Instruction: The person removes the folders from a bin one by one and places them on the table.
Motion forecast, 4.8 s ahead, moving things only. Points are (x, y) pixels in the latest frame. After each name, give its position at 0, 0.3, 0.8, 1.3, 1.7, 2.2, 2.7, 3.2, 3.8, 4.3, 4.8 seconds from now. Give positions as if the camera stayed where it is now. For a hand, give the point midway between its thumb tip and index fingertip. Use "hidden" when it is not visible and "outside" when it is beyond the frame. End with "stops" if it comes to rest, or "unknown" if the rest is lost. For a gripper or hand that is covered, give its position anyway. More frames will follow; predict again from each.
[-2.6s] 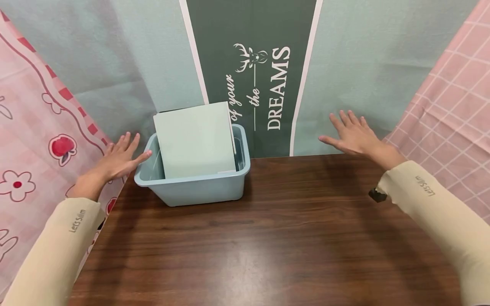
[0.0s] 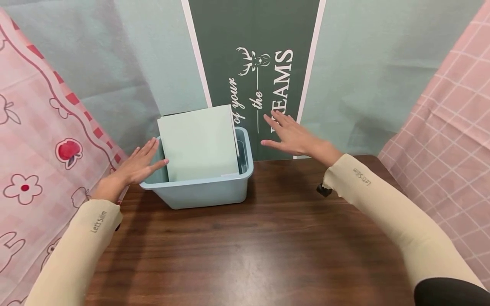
right hand: (268, 128) (261, 129) (251, 129) (242, 129) (236, 128) (230, 125) unknown

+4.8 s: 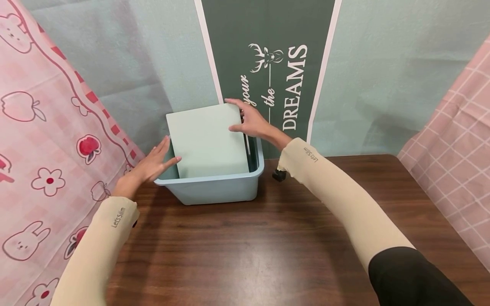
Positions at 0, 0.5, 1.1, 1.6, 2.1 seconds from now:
right hand: (231, 113) (232, 118) (235, 117) (235, 122) (241, 115)

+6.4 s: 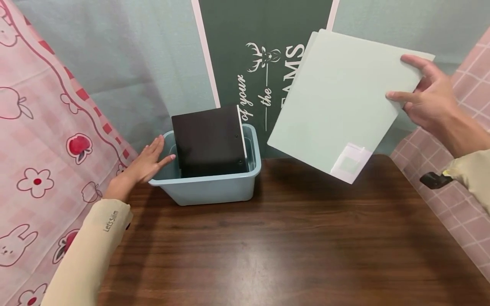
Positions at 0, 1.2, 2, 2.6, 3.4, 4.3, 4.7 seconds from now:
pale green folder: (348, 104) (369, 148) (383, 165) (392, 175) (391, 180) (391, 188) (390, 192)
right hand: (405, 73) (413, 109) (419, 123) (416, 136) (407, 149) (402, 160) (400, 166)

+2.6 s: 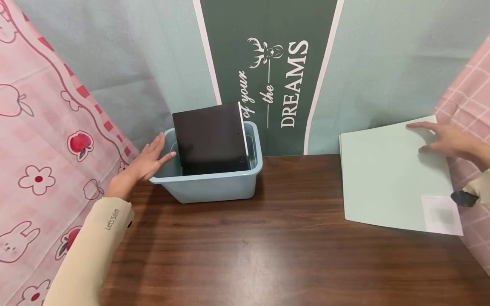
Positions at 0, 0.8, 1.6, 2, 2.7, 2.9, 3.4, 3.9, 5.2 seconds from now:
pale green folder: (397, 176) (396, 180) (396, 188) (394, 192) (395, 196) stops
right hand: (423, 135) (414, 148) (408, 160) (405, 165) unknown

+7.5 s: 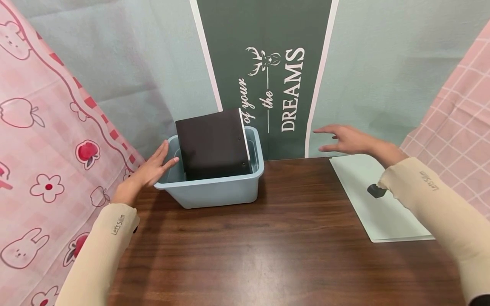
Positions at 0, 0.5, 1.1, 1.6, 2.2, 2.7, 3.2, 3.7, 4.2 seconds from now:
right hand: (323, 141) (313, 137) (302, 134) (293, 133) (283, 131) (274, 130) (263, 129) (256, 125) (247, 121)

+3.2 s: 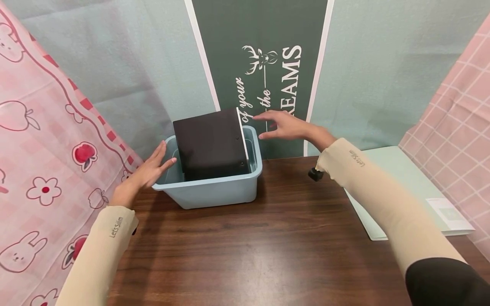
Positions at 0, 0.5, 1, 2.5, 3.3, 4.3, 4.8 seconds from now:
black folder: (211, 145) (211, 145) (211, 145) (211, 143) (214, 139) (218, 133) (219, 130)
right hand: (261, 128) (253, 124) (244, 120) (231, 122) (232, 130) (240, 120) (243, 114)

